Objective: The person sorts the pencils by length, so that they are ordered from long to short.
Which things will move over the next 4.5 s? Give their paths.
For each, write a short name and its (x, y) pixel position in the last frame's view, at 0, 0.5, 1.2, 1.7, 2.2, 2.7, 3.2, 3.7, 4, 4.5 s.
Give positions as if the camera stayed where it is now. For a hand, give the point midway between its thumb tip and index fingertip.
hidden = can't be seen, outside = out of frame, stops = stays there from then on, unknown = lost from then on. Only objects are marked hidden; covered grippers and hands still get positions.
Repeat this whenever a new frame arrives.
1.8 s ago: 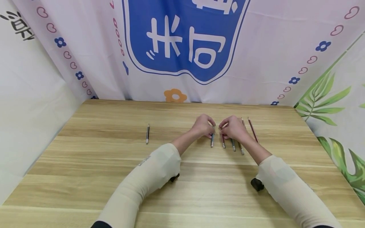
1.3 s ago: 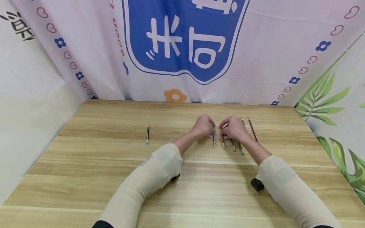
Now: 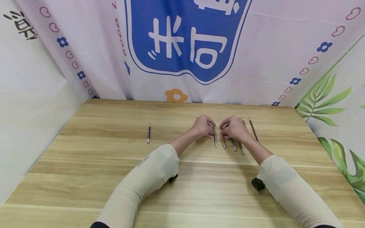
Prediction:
left hand: (210, 130) (206, 129) (191, 127) (181, 124) (170, 122) (155, 121) (145, 123) stops
right hand: (215, 130) (215, 129) (208, 129) stops

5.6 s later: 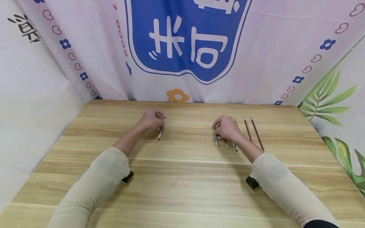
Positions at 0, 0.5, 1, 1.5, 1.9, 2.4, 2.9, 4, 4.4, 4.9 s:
short black pencil: (161, 130) (166, 129) (172, 129) (181, 130) (186, 130) (190, 132) (196, 132) (204, 134) stops
left hand: (160, 122) (164, 121) (170, 121) (178, 123) (183, 124) (188, 125) (193, 126) (201, 129) stops

